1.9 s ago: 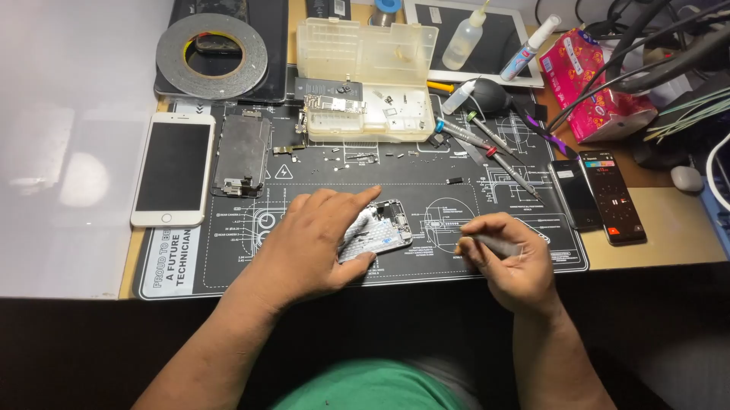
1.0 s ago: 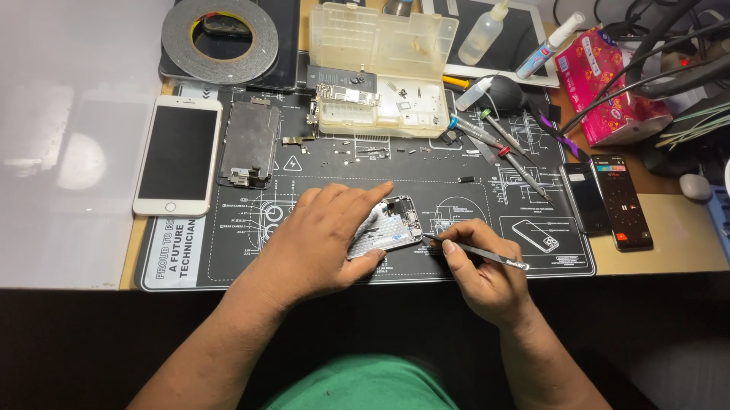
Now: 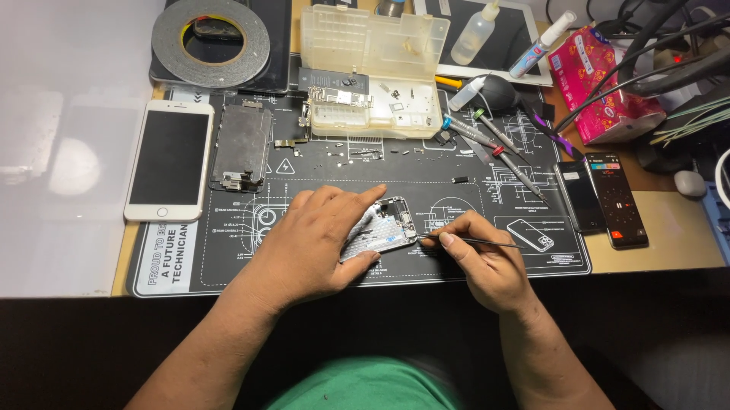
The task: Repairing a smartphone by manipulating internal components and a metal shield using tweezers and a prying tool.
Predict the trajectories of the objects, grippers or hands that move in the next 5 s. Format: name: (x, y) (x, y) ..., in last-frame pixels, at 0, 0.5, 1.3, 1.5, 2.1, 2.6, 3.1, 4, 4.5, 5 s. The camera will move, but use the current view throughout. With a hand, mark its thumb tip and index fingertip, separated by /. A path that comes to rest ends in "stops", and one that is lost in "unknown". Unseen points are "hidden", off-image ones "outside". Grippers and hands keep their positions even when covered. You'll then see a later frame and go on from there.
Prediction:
black tweezers: (470, 240) (463, 243) (473, 223) (472, 222) (470, 231) (472, 224) (447, 244) (419, 261) (408, 254) (433, 247)
left hand: (371, 256)/(380, 186) (372, 257)/(381, 187) (370, 257)/(379, 186) (373, 257)/(380, 185) (372, 256)/(379, 186) (369, 258)/(376, 184) (370, 258)/(376, 184) (393, 276)/(365, 230) (389, 271)/(367, 227) (373, 256)/(366, 223)
right hand: (441, 235)/(432, 242) (434, 238)/(428, 243) (444, 219)/(440, 232) (444, 219)/(441, 233) (441, 225)/(435, 238) (441, 220)/(437, 229) (425, 243)/(421, 232) (408, 249)/(405, 233) (398, 244)/(394, 219) (399, 246)/(391, 222)

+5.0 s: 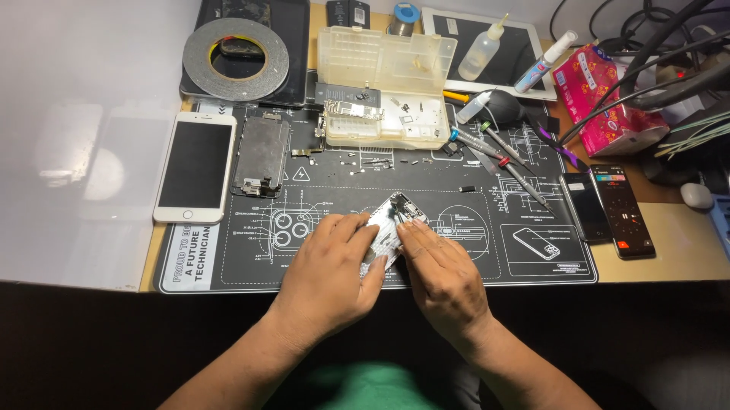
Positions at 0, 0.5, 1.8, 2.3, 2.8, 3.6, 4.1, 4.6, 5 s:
silver phone back housing: (384, 236) (384, 245) (401, 254) stops
black tweezers: (440, 252) (465, 245) (444, 246) (437, 242) (447, 240) (513, 217) (510, 216) (507, 216) (509, 209)
charging port flex cable assembly: (399, 208) (416, 214) (417, 211) (416, 210) (396, 176) (371, 180) (335, 204) (331, 203) (331, 197)
left hand: (383, 260)/(377, 229) (388, 217)/(388, 214) (389, 221)/(386, 222) (387, 215)/(382, 217) (376, 178)/(370, 190) (352, 192)/(344, 194) (314, 192)/(309, 203) (310, 188)/(306, 198) (327, 203)/(318, 197)
right hand: (407, 251)/(400, 228) (443, 252)/(438, 225) (416, 262)/(416, 252) (415, 260)/(415, 252) (414, 258)/(418, 245) (481, 216)/(479, 219) (476, 216)/(475, 220) stops

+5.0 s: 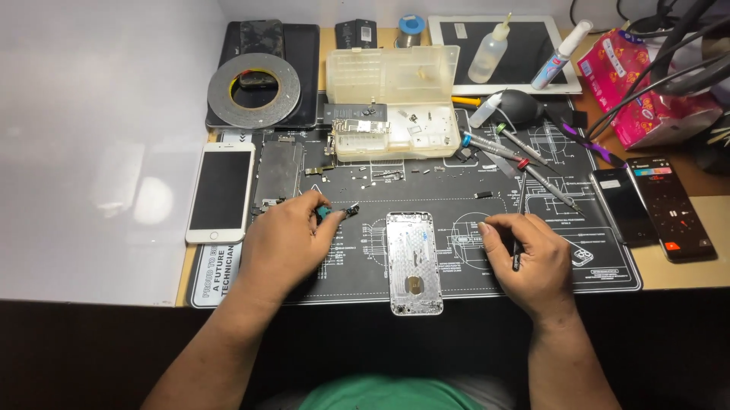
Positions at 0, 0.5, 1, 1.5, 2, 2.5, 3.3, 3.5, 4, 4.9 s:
black tweezers: (521, 213) (520, 212) (505, 216) (500, 220) (505, 221) (510, 213) (475, 218) (473, 219) (489, 220) (528, 212)
left hand: (334, 218)/(327, 213) (352, 240)/(341, 217) (317, 231)/(304, 239) (323, 237)/(306, 252) (325, 236)/(325, 238) (334, 245)/(331, 253) (450, 306)/(400, 236) (419, 307)/(417, 241) (399, 305)/(401, 242) (388, 290)/(378, 234)
right hand: (484, 222)/(485, 226) (484, 222)/(484, 226) (475, 223)/(479, 226) (475, 224)/(477, 228) (478, 224)/(479, 223) (473, 233)/(484, 211) (458, 246)/(463, 220) (462, 242)/(467, 220) (489, 228)/(499, 227) (546, 185)/(550, 182)

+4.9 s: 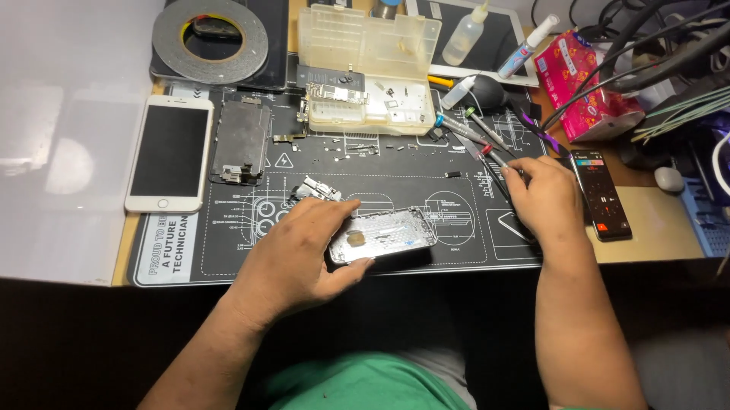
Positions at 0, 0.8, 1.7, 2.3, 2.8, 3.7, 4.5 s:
silver screwdriver with red cap: (505, 167) (437, 236) (414, 247) (409, 245) (415, 241) (415, 240) (425, 234)
left hand: (367, 264)/(357, 206) (373, 271)/(356, 224) (376, 272)/(355, 228) (374, 274)/(358, 221) (382, 271)/(358, 228) (383, 272)/(359, 224) (392, 284)/(360, 206)
right hand: (507, 170)/(509, 168) (420, 250)/(430, 221) (407, 246)/(403, 238) (402, 246)/(401, 235) (398, 238)/(418, 239) (407, 236)/(422, 253) (417, 233)/(434, 245)

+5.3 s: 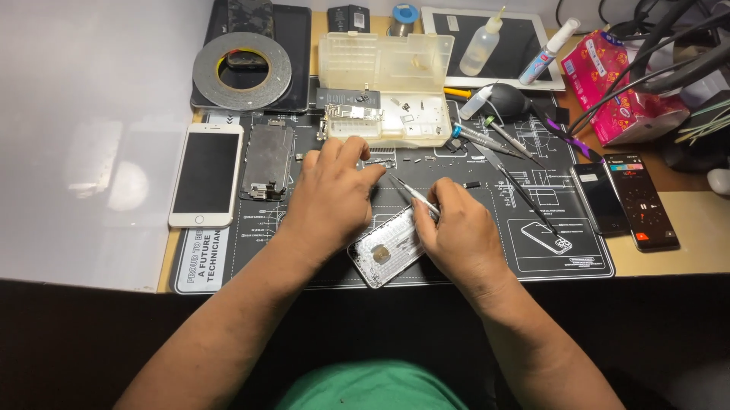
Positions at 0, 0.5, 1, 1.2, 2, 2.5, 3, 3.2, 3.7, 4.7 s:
silver screwdriver with red cap: (428, 204) (408, 208) (454, 249) (444, 249) (439, 246) stops
left hand: (358, 182)/(376, 179) (346, 192)/(369, 187) (363, 186)/(376, 174) (416, 252)/(398, 215) (423, 262)/(393, 217) stops
right hand: (417, 202)/(433, 205) (399, 210)/(414, 212) (443, 242)/(447, 241) (435, 244)/(435, 243) (431, 240)/(432, 240) (430, 240)/(431, 242) (434, 237)/(433, 241) (434, 239)/(433, 242) (432, 240)/(432, 238) (429, 245)/(448, 245)

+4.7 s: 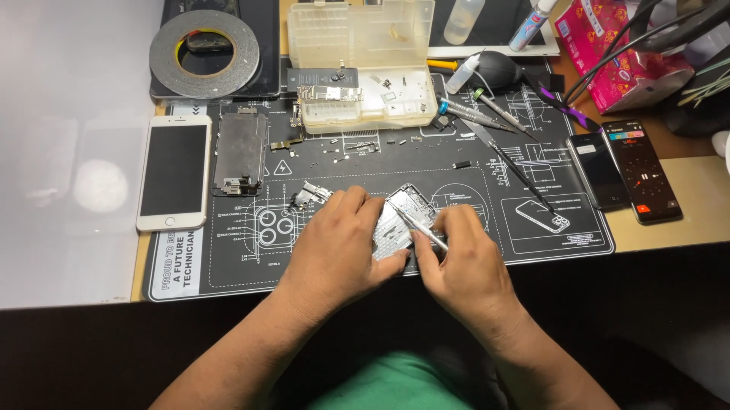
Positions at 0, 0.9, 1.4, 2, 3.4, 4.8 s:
black tweezers: (526, 179) (526, 179) (526, 179) (526, 179) (526, 179) (459, 200)
silver screwdriver with red cap: (425, 231) (434, 236) (404, 199) (427, 207) (524, 185) (541, 163)
left hand: (411, 251)/(375, 206) (407, 253)/(377, 205) (330, 175)/(350, 166) (324, 189)/(349, 174) (368, 216)/(363, 206) (378, 266)/(368, 211)
right hand: (416, 233)/(436, 232) (422, 232)/(437, 235) (396, 197)/(410, 196) (418, 205)/(435, 207) (516, 178)/(530, 190) (471, 196)/(464, 186)

